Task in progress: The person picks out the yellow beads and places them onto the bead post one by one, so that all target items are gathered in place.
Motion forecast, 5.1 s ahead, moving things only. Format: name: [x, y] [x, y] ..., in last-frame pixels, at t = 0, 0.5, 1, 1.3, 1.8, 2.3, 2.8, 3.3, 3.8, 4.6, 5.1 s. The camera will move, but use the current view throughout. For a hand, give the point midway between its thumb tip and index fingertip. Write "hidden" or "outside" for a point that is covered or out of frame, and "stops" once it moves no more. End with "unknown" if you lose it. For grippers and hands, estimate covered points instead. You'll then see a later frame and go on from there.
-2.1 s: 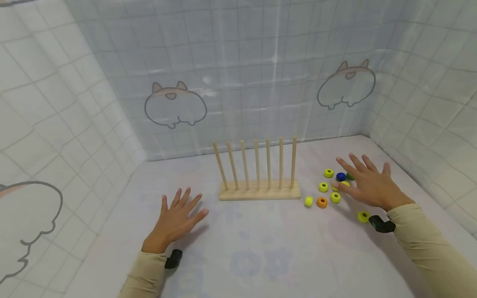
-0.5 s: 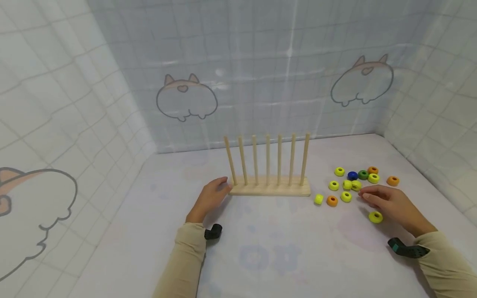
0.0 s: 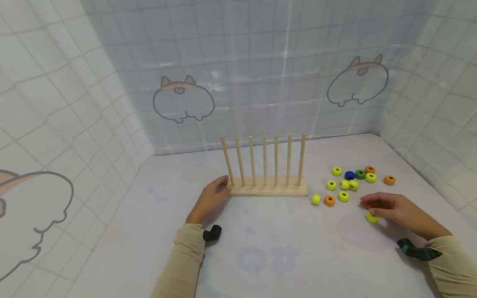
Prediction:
yellow bead: [372, 218] [372, 218] [371, 216] [370, 209] [368, 201] [360, 191] [344, 181] [330, 169] [325, 160] [321, 151] [317, 146]
right hand: [360, 206] [366, 214] [365, 215] [365, 209] [362, 201] [354, 189] [338, 179] [324, 166] [319, 158] [315, 147] [312, 142]

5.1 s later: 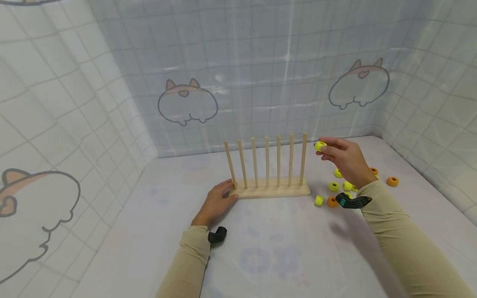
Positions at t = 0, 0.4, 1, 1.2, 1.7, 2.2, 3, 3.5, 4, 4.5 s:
yellow bead: [320, 147] [317, 143] [317, 136] [314, 134] [311, 130] [309, 127] [307, 129] [306, 129] [303, 130] [304, 132]
right hand: [315, 143] [313, 140] [312, 132] [310, 130] [306, 127] [304, 124] [301, 125] [301, 126] [298, 127] [298, 129]

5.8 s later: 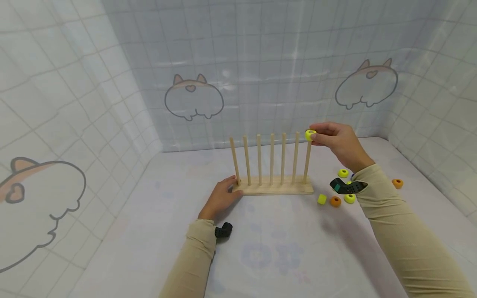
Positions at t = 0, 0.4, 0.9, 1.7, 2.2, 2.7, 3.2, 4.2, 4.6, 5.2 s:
yellow bead: [310, 135] [310, 140] [304, 180] stops
right hand: [306, 132] [308, 135] [314, 140] [332, 162] [329, 172] [321, 182] [319, 187] [314, 195] stops

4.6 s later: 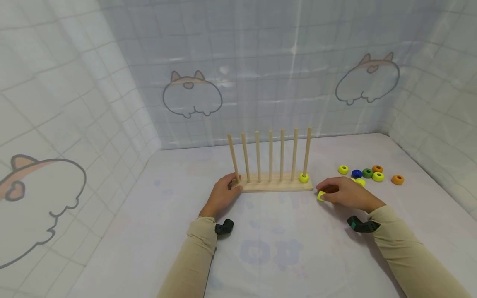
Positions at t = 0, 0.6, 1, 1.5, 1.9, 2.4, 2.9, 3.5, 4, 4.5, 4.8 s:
yellow bead: [321, 196] [321, 196] [320, 189] [322, 183] [325, 180] [327, 175] [326, 175] [326, 170] [321, 165] [322, 158] [321, 154]
right hand: [313, 194] [312, 194] [313, 188] [316, 182] [317, 179] [318, 175] [318, 174] [320, 168] [316, 162] [315, 155] [315, 152]

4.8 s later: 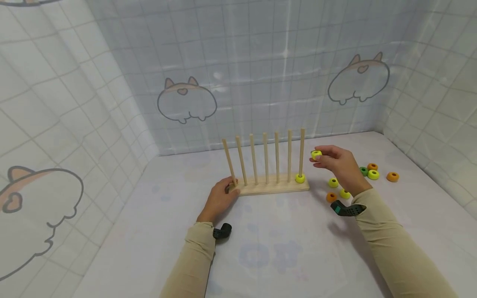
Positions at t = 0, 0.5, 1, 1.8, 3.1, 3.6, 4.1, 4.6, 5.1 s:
yellow bead: [316, 155] [316, 152] [314, 148] [314, 139] [309, 121] [308, 122] [306, 121] stops
right hand: [309, 153] [309, 150] [309, 146] [308, 137] [304, 118] [303, 119] [301, 119] stops

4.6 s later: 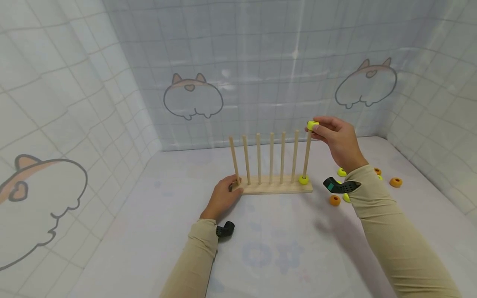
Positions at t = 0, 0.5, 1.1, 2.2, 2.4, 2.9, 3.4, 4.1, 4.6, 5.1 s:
yellow bead: [313, 126] [311, 126] [311, 126] [311, 127] [310, 128] [310, 128] [310, 131] [304, 172] stops
right hand: [308, 123] [306, 124] [305, 125] [305, 126] [305, 126] [305, 127] [305, 127] [311, 127] [319, 140] [328, 153]

